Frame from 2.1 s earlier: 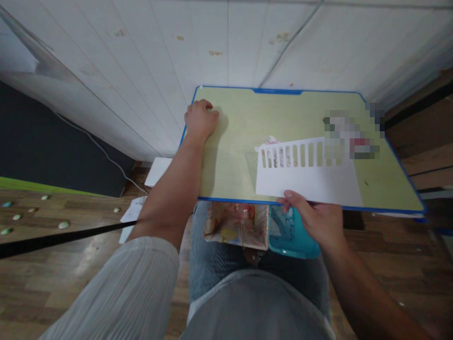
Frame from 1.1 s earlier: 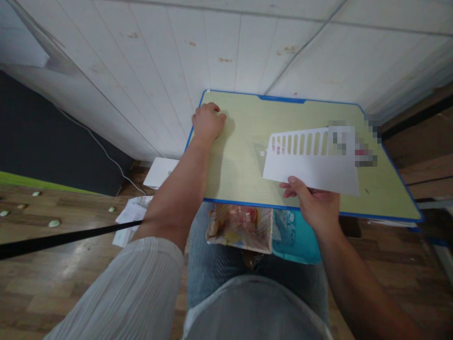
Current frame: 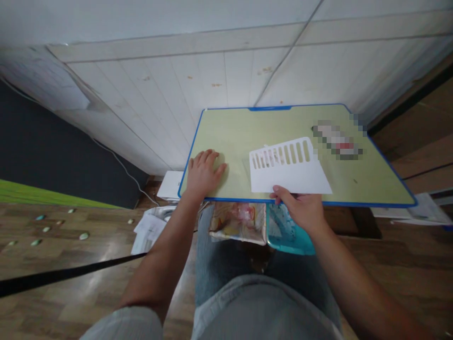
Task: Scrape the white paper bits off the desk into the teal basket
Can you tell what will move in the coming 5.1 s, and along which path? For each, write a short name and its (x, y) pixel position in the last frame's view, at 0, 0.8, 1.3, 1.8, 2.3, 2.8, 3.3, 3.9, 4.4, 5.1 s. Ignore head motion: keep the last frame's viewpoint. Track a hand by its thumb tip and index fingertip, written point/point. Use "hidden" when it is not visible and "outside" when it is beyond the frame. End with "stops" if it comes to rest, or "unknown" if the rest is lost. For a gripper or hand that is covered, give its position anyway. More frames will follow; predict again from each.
white slotted plastic scraper: (287, 168) (283, 171) (330, 160) (326, 158) (312, 156) (306, 163) (317, 169) (318, 170) (321, 170) (288, 144)
right hand: (270, 185)/(278, 198) (269, 188)/(278, 202) (305, 171)/(307, 177) (303, 171)/(305, 177) (292, 173)/(296, 185) (289, 178)/(297, 193) (303, 185)/(311, 191) (303, 185)/(313, 192) (306, 185)/(314, 191) (271, 160)/(276, 165)

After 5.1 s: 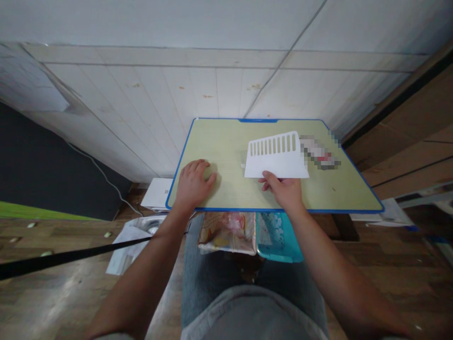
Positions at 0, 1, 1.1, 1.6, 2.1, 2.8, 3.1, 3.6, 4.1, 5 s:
white slotted plastic scraper: (276, 157) (306, 178) (306, 178) (283, 185) (307, 175) (276, 151) (289, 149) (294, 161) (294, 157) (301, 177)
pile of white paper bits: (259, 167) (259, 167) (259, 167) (259, 167) (259, 167) (250, 171) (252, 167) (255, 167) stops
right hand: (261, 171)/(265, 176) (288, 191)/(294, 201) (286, 191)/(293, 205) (267, 199)/(274, 212) (290, 187)/(294, 192) (266, 161)/(269, 166) (274, 164)/(275, 171) (281, 175)/(282, 182) (273, 170)/(276, 177) (285, 191)/(291, 202)

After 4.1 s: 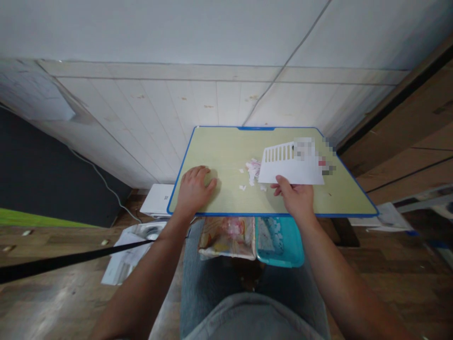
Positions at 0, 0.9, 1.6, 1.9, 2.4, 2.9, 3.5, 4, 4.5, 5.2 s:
white slotted plastic scraper: (290, 163) (297, 182) (304, 183) (304, 184) (302, 185) (305, 186) (304, 172) (294, 169) (272, 167) (302, 182)
right hand: (270, 176)/(273, 182) (282, 195)/(288, 206) (288, 198)/(295, 207) (287, 198)/(296, 207) (291, 196)/(295, 203) (292, 198)/(298, 202) (286, 184)/(290, 190) (278, 182)/(281, 187) (259, 181)/(262, 186) (289, 196)/(296, 205)

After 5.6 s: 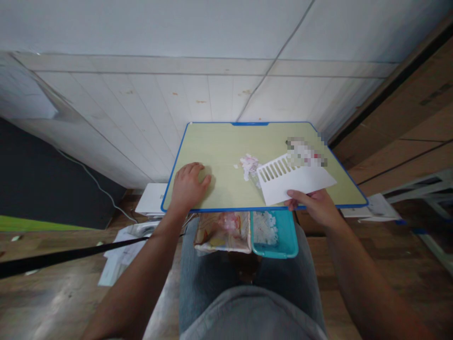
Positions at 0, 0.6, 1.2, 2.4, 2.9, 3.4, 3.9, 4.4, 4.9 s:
white slotted plastic scraper: (293, 178) (289, 162) (297, 162) (296, 176) (290, 180) (293, 164) (276, 159) (282, 174) (286, 174)
left hand: (208, 176)/(205, 169) (207, 176)/(205, 169) (208, 176)/(206, 169) (208, 172)/(206, 167) (206, 171)/(204, 166) (207, 160)/(203, 159) (209, 142)/(208, 137) (211, 143)/(210, 138) (212, 145)/(210, 140)
right hand: (283, 190)/(290, 198) (275, 175)/(278, 182) (279, 174)/(283, 182) (281, 187)/(285, 193) (280, 191)/(285, 196) (275, 176)/(277, 183) (260, 172)/(265, 183) (269, 187)/(278, 197) (276, 188)/(285, 196)

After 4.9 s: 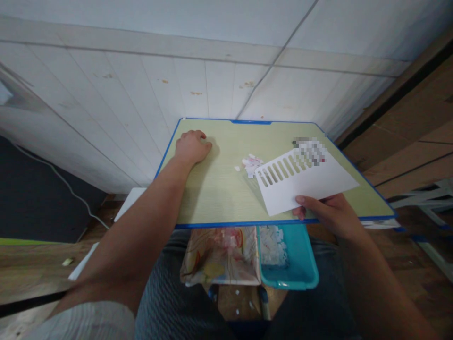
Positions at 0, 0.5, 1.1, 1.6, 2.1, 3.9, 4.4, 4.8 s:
white slotted plastic scraper: (303, 178) (339, 171) (328, 163) (281, 147) (297, 155) (320, 158) (321, 156) (317, 156)
pile of white paper bits: (251, 166) (251, 166) (251, 166) (242, 165) stops
right hand: (291, 196)/(301, 206) (315, 182)/(322, 185) (312, 174)/(313, 180) (268, 161)/(271, 165) (282, 167)/(284, 179) (299, 170)/(297, 184) (297, 172)/(293, 186) (295, 169)/(294, 182)

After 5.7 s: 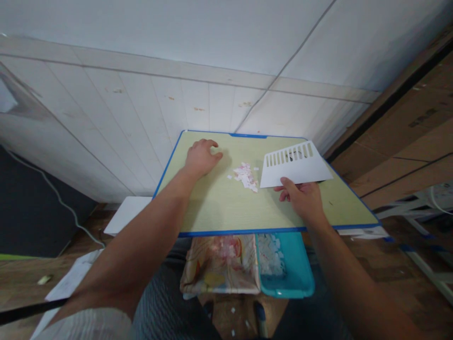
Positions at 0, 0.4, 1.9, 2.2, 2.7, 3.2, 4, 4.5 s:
white slotted plastic scraper: (294, 166) (297, 168) (241, 141) (241, 141) (256, 139) (297, 161) (303, 177) (280, 153)
left hand: (221, 156)/(219, 149) (251, 184)/(254, 162) (224, 136)/(222, 139) (224, 135)/(222, 139) (237, 138)/(233, 141) (237, 145)/(234, 149) (217, 155)/(215, 154) (253, 154)/(249, 161)
right hand: (279, 178)/(278, 188) (282, 179)/(281, 194) (292, 165)/(301, 160) (292, 162)/(301, 159) (250, 167)/(253, 167) (277, 178)/(281, 183) (290, 193)/(300, 205) (258, 168)/(263, 187)

